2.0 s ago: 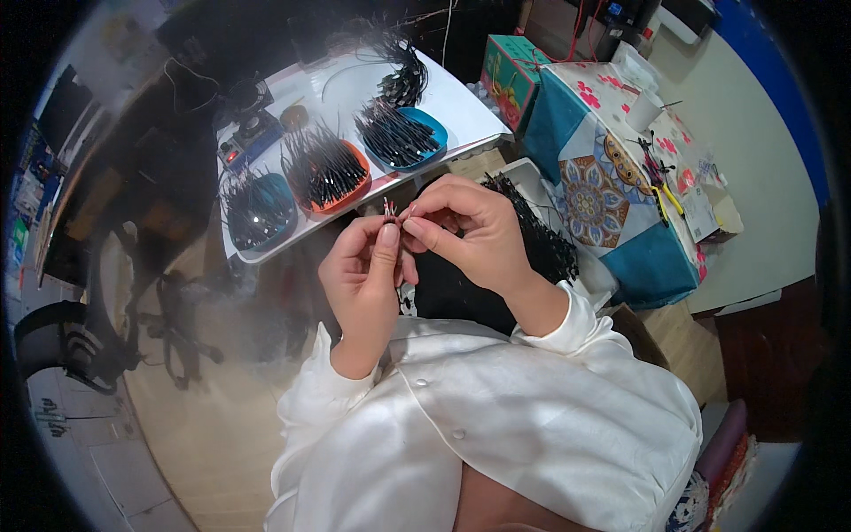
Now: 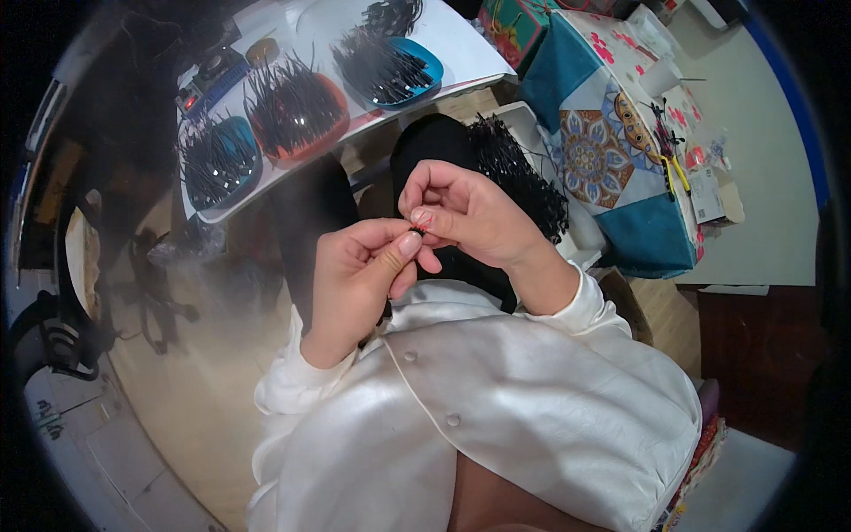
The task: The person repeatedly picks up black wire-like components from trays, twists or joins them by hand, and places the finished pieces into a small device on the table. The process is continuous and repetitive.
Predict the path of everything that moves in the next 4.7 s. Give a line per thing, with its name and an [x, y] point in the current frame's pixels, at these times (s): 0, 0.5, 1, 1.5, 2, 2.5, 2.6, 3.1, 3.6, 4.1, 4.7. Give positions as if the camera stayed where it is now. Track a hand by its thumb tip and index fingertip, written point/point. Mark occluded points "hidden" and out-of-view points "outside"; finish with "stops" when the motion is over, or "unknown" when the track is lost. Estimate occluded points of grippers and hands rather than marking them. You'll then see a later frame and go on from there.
black cable bundle with twisted wire ends: [415, 231] [398, 226] [395, 242] [402, 252] [418, 251] [406, 242] [411, 246] [406, 264] [386, 267] [392, 275] [383, 271]
left hand: [412, 234]/[431, 232] [398, 229]/[411, 237] [396, 245]/[406, 256] [403, 256]/[408, 265] [396, 275]/[413, 248] [394, 256]/[402, 239] [394, 262]/[406, 242] [403, 274]/[412, 267] [388, 272]/[393, 261] [383, 274]/[392, 261] [370, 271]/[380, 262]
right hand: [416, 218]/[412, 209] [425, 177]/[421, 188] [450, 148]/[453, 159] [430, 252]/[420, 236] [428, 245]/[423, 248] [426, 249]/[424, 231] [426, 249]/[427, 241] [436, 259]/[427, 243] [442, 224]/[439, 214] [416, 269]/[407, 253] [422, 260]/[410, 239]

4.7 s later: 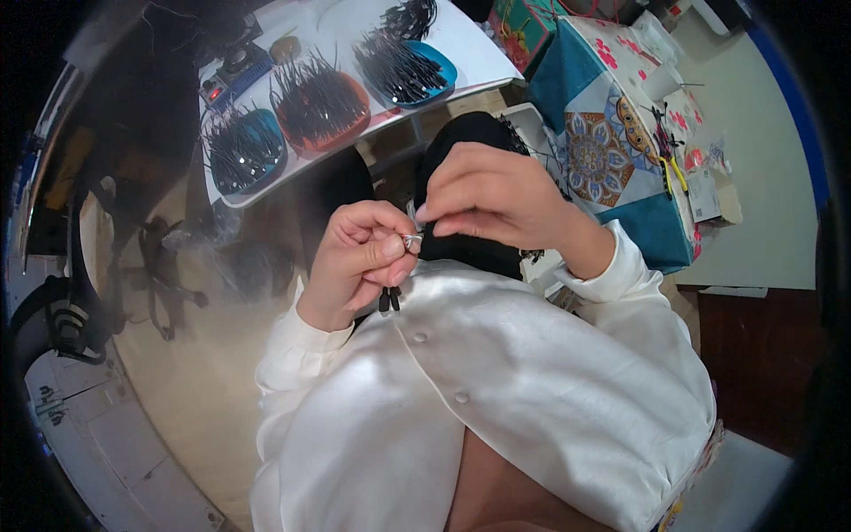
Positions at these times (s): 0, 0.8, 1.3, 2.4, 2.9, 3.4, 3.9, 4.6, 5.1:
black cable bundle with twisted wire ends: [406, 245] [347, 134] [269, 58] [228, 64] [214, 82] [219, 80] [222, 73] [387, 91] [610, 150]
left hand: [394, 244]/[402, 237] [343, 134]/[347, 125] [271, 43]/[274, 39] [239, 52]/[237, 52] [219, 73]/[217, 76] [220, 74]/[218, 75] [222, 66]/[220, 68] [360, 22]/[375, 10] [363, 167]/[367, 166]
right hand: [439, 235]/[430, 216] [415, 133]/[412, 108] [425, 158]/[424, 148] [422, 157]/[421, 147] [419, 158]/[419, 148] [420, 159]/[419, 147] [422, 159]/[421, 148] [370, 131]/[352, 104] [620, 138]/[609, 138]

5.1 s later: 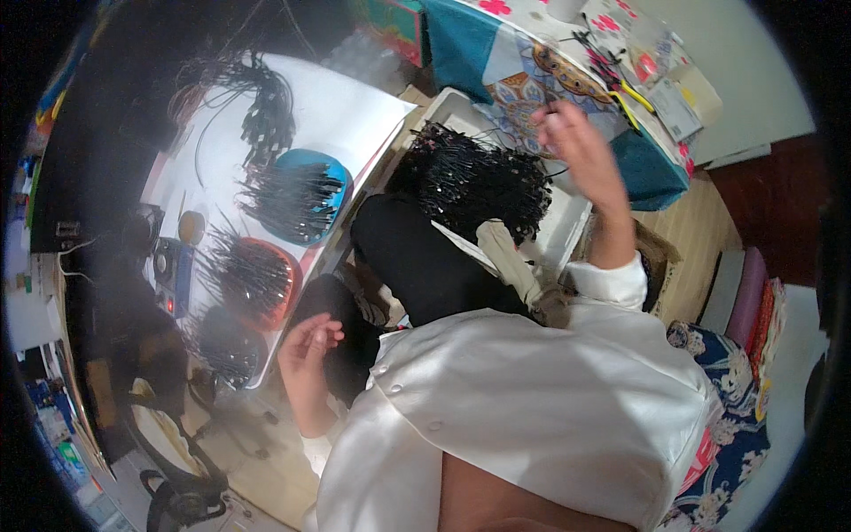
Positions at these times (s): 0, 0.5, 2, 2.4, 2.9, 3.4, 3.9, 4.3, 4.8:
black cable bundle with twisted wire ends: [549, 144] [464, 146] hidden hidden hidden hidden hidden hidden hidden
short black cable with connector: hidden hidden [209, 327] [184, 353] [252, 330] [268, 337] [277, 344] [285, 361] [280, 368]
short black cable with connector: hidden hidden [234, 299] [243, 293] [257, 324] [270, 336] [277, 346] [285, 359] [280, 367]
left hand: [322, 327]/[325, 314] [245, 372]/[244, 368] [204, 321]/[204, 327] [167, 350]/[165, 342] [228, 326]/[235, 310] [250, 332]/[259, 317] [260, 334]/[269, 321] [270, 355]/[281, 349] [265, 365]/[273, 353]
right hand: [555, 126]/[543, 126] [452, 154]/[455, 151] [225, 287]/[241, 292] [235, 291]/[253, 286] [266, 334]/[276, 321] [258, 310]/[269, 306] [265, 328]/[262, 323] [268, 340]/[263, 335] [268, 345]/[264, 344]

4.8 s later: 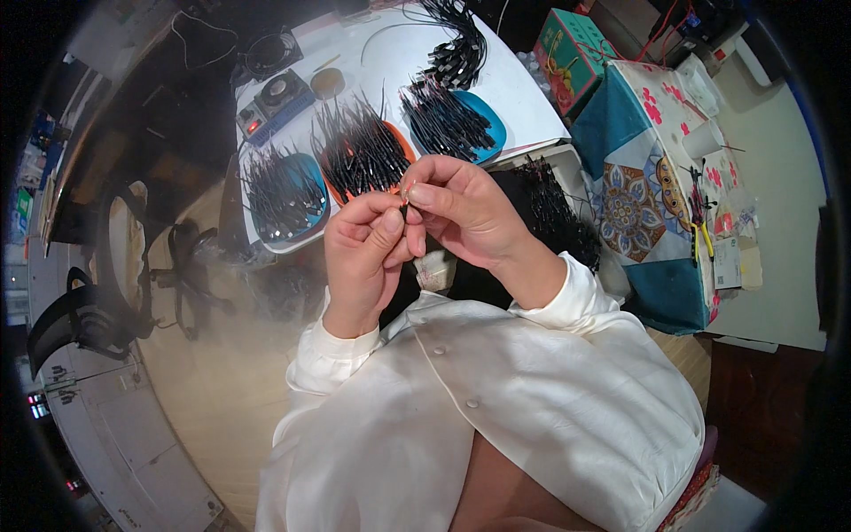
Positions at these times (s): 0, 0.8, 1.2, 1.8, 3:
short black cable with connector: [402, 223] [412, 218] [393, 199] [392, 202] [432, 229]
short black cable with connector: [406, 222] [415, 218] [395, 200] [395, 202] [434, 229]
short black cable with connector: hidden hidden [461, 115] [462, 124] [439, 221]
left hand: [390, 210]/[406, 206] [412, 203]/[424, 197] [392, 177]/[404, 172] [384, 171]/[399, 164] [431, 208]/[449, 206]
right hand: [422, 192]/[409, 192] [427, 173]/[409, 170] [471, 129]/[481, 124] [464, 131]/[473, 130] [457, 187]/[443, 183]

